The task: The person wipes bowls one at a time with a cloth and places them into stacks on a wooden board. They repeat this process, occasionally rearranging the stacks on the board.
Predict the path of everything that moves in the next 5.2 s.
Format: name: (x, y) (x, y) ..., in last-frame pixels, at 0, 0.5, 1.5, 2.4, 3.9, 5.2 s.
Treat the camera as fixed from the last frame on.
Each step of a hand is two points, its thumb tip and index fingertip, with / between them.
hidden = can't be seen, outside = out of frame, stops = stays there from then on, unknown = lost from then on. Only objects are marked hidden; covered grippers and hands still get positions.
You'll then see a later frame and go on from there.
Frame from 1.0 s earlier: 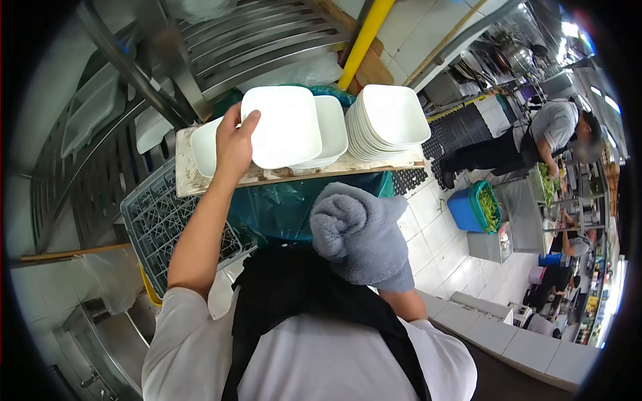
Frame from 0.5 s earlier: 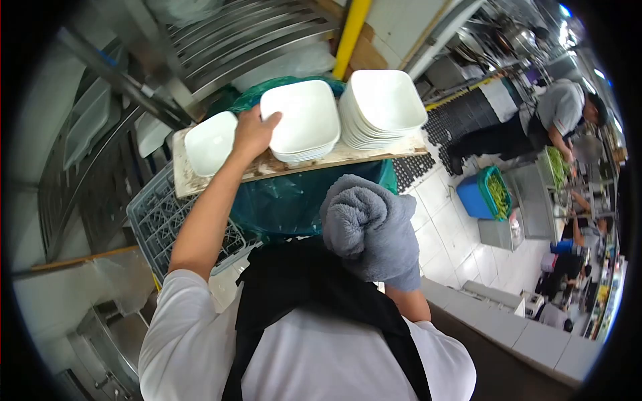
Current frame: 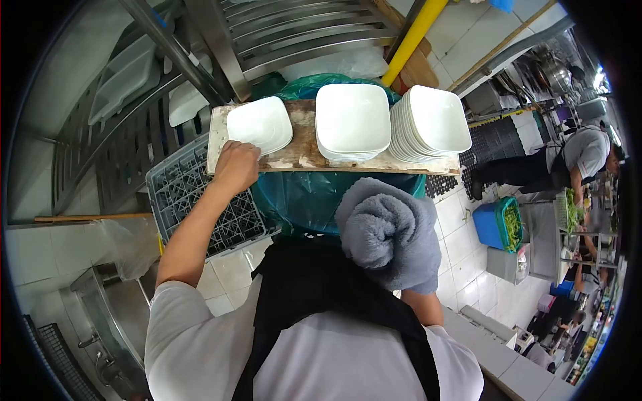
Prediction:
white square bowl: (259, 124) (251, 125) (224, 178) (254, 158) (353, 116) (353, 116)
white square bowl: hidden (229, 125) (229, 125) (229, 125) (254, 126) (177, 187)
grey cloth: (387, 235) (340, 230) (309, 190) (321, 205) (396, 218) (274, 202)
left hand: (255, 159)/(255, 154) (264, 152)/(265, 141) (220, 184)/(235, 171) (234, 158)/(244, 142) (306, 120)/(287, 107) (184, 212)/(196, 182)
right hand: (374, 241)/(375, 218) (335, 206)/(339, 175) (273, 181)/(281, 148) (300, 205)/(288, 178) (373, 232)/(394, 173) (242, 175)/(231, 142)

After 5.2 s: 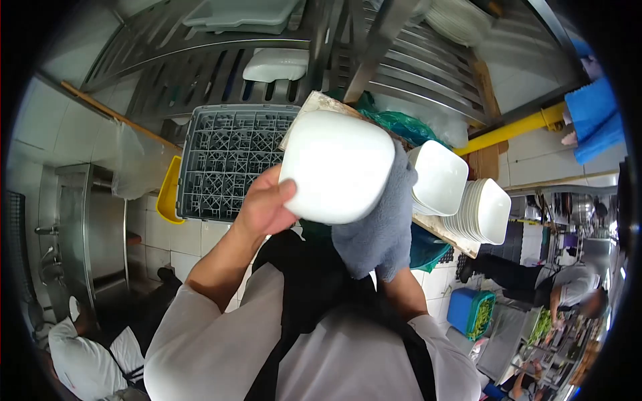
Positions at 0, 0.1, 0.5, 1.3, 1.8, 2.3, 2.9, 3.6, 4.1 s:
white square bowl: (336, 166) (349, 162) (341, 169) (371, 162) (311, 155) (402, 174) (447, 181) (452, 193) (535, 217)
grey cloth: (379, 223) (390, 215) (362, 222) (354, 222) (528, 242) hidden hidden hidden hidden
short stack of white square bowls: (433, 182) (433, 182) (433, 182) (433, 182) (433, 182) (433, 182) (433, 182) (429, 194) (523, 222)
left hand: (294, 185)/(319, 163) (300, 160)/(314, 144) (307, 169)/(319, 162) (323, 167)/(327, 145) (266, 146)/(278, 128) (363, 145)/(368, 137) (417, 167)/(412, 155) (412, 161)/(413, 159) (532, 189)/(522, 184)
right hand: (357, 181)/(371, 149) (367, 182)/(382, 150) (337, 221)/(341, 193) (328, 227)/(329, 194) (523, 215)/(543, 185) unknown

